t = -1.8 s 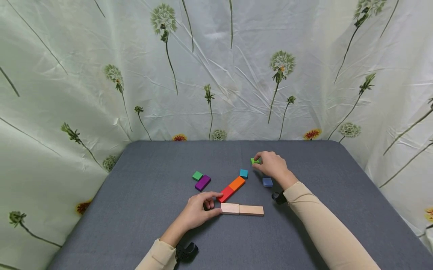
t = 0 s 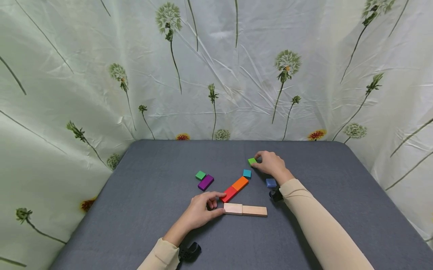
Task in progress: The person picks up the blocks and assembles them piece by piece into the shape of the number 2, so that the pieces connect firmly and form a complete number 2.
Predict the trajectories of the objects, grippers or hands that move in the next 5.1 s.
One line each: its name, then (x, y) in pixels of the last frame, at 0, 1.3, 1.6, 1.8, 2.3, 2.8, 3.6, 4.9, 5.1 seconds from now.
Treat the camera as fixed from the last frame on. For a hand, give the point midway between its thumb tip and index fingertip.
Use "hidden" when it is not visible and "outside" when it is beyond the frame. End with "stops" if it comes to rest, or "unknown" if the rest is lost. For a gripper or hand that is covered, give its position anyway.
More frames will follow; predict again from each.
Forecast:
lime green square block: (252, 161) (244, 164) stops
right hand: (253, 162) (244, 165) (243, 165) (243, 165) (243, 165) (244, 165) (252, 168) (268, 181) (269, 183)

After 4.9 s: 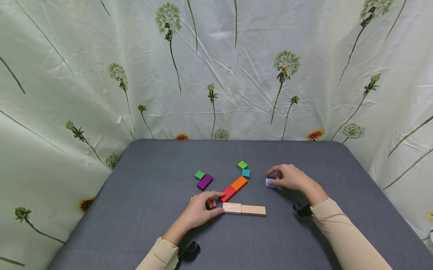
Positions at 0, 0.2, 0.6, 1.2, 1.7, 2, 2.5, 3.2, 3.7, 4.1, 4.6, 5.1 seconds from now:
light blue square block: (270, 182) (270, 182) (270, 182) (270, 179) (264, 170) (262, 165) (257, 161) (248, 158) (246, 157) (245, 157) (241, 157) (238, 158)
right hand: (266, 181) (268, 183) (270, 185) (270, 181) (264, 172) (261, 167) (257, 163) (248, 158) (247, 157) (246, 157) (242, 157) (238, 158)

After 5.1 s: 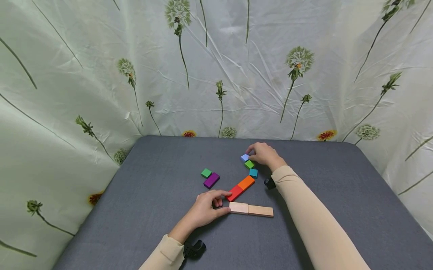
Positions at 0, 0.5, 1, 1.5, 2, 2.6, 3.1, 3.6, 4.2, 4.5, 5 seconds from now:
right hand: (246, 157) (242, 157) (239, 158) (238, 159) (237, 160) (238, 160) (238, 160) (232, 162) (219, 171) (214, 176) (212, 179)

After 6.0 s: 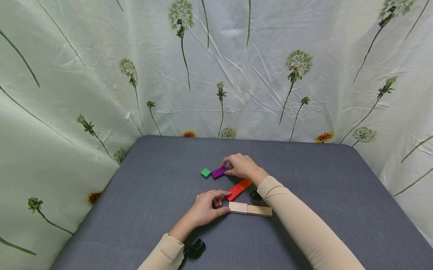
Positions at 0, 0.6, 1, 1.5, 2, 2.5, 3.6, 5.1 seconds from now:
purple rectangular block: (219, 173) (224, 167) (226, 165) (228, 163) stops
right hand: (221, 171) (227, 166) (229, 165) (231, 163) stops

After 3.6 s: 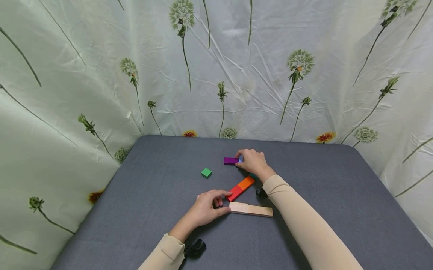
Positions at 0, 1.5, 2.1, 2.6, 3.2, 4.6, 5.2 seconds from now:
right hand: (234, 162) (233, 162) (225, 163) (210, 169) (203, 173) (203, 173) (209, 169)

